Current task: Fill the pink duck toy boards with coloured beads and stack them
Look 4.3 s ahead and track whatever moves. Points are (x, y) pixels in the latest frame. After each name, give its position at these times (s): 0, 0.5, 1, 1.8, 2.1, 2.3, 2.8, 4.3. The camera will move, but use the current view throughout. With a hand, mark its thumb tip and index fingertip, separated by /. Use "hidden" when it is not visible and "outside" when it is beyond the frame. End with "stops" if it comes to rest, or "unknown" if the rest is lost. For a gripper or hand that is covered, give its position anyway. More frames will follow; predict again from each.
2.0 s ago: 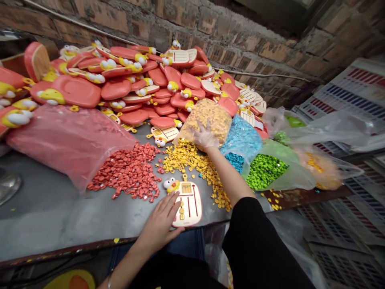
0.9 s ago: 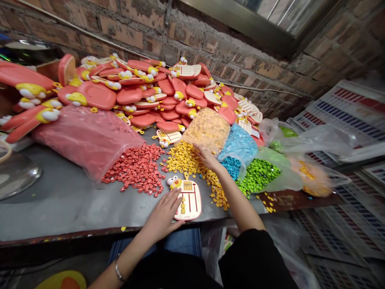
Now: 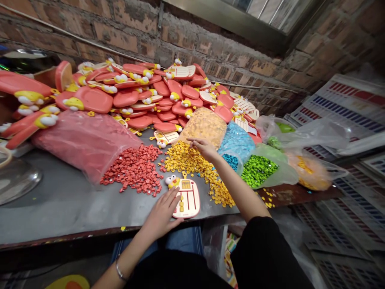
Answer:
right hand: (193, 141)/(187, 141) (193, 144)/(194, 147) (190, 148)/(191, 149) (196, 183)/(191, 182) (190, 188)/(186, 188) (194, 183)/(190, 184) (193, 190)/(187, 188) (225, 160)/(220, 158)

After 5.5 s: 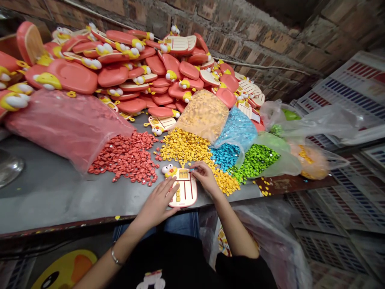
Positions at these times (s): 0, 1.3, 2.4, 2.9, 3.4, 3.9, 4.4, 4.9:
blue bead: (191, 170) (185, 198) stops
blue bead: hidden (192, 172) (185, 193) stops
right hand: (192, 170)/(190, 169) (192, 174)/(187, 170) (197, 162)/(193, 164) (193, 164)/(191, 165) (189, 173)/(187, 174) (188, 178)/(185, 177) (213, 162)/(211, 162) (213, 159)/(211, 159)

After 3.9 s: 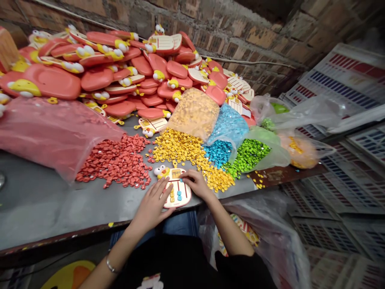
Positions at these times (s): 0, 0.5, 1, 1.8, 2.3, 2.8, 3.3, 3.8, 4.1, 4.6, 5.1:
green bead: hidden hidden hidden hidden hidden hidden hidden hidden (223, 161) (182, 168) (183, 182)
left hand: (172, 204)/(174, 185) (171, 203)/(173, 184) (176, 205)/(176, 186) (179, 203)/(180, 185) stops
right hand: (181, 178)/(178, 177) (206, 160)/(204, 159) (206, 157)/(203, 157) (185, 169)/(183, 169) (184, 173)/(182, 178) (183, 184)/(179, 187) (240, 156)/(241, 149) (241, 152)/(240, 153) (224, 157)/(222, 158) (182, 169)/(181, 167) (188, 172)/(183, 170)

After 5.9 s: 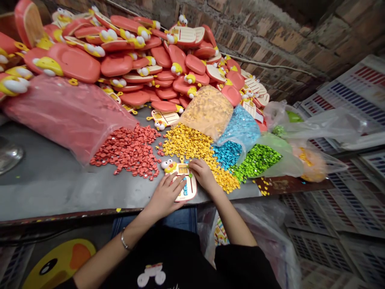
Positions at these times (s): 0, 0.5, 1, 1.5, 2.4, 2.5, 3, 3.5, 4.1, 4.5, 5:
right hand: (190, 168)/(187, 169) (196, 164)/(194, 160) (189, 166)/(187, 168) (228, 173)/(224, 172) (231, 167)/(230, 164) (229, 166)/(226, 164) (192, 166)/(189, 167) (192, 169)/(187, 169) (219, 175)/(215, 175) (213, 178)/(210, 178) (205, 186)/(199, 186)

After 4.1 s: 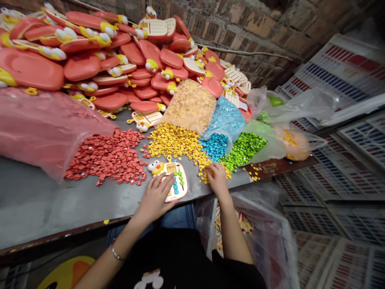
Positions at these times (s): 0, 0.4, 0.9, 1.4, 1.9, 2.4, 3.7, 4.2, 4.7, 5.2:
left hand: (176, 197)/(177, 179) (175, 197)/(176, 179) (175, 197)/(177, 180) (176, 198)/(177, 180) (176, 198)/(177, 181) (178, 199)/(177, 181) (172, 199)/(176, 182) (177, 213)/(180, 188) (176, 207)/(176, 189) (177, 206)/(175, 189)
right hand: (209, 169)/(205, 169) (204, 173)/(201, 173) (196, 182)/(191, 183) (196, 185)/(192, 186) (192, 180)/(190, 182) (178, 165)/(178, 168) (172, 163)/(178, 162) unknown

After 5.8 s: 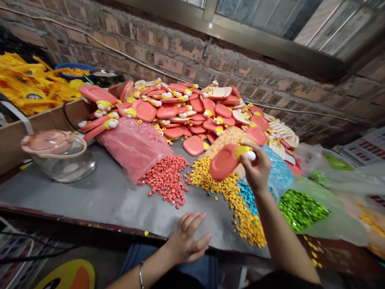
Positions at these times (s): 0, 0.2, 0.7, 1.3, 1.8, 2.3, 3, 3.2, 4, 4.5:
pink duck toy board with cream slotted face: (229, 160) (224, 214) (206, 224) (206, 219) (206, 220) (206, 220) (204, 221) (204, 221) (205, 219) (204, 218)
red bead: hidden hidden hidden hidden hidden (216, 214) (197, 226) stops
left hand: (203, 244)/(211, 236) (201, 244)/(201, 232) (200, 230)/(202, 220) (199, 235)/(199, 214) (199, 241)/(198, 211) stops
right hand: (240, 155)/(242, 145) (215, 188)/(217, 185) (188, 181)/(187, 182) (216, 203)/(215, 206) (215, 205)/(213, 211) (216, 213)/(215, 217) (187, 189)/(186, 183) (185, 185)/(182, 182) (216, 212)/(214, 212) (198, 218)/(197, 217)

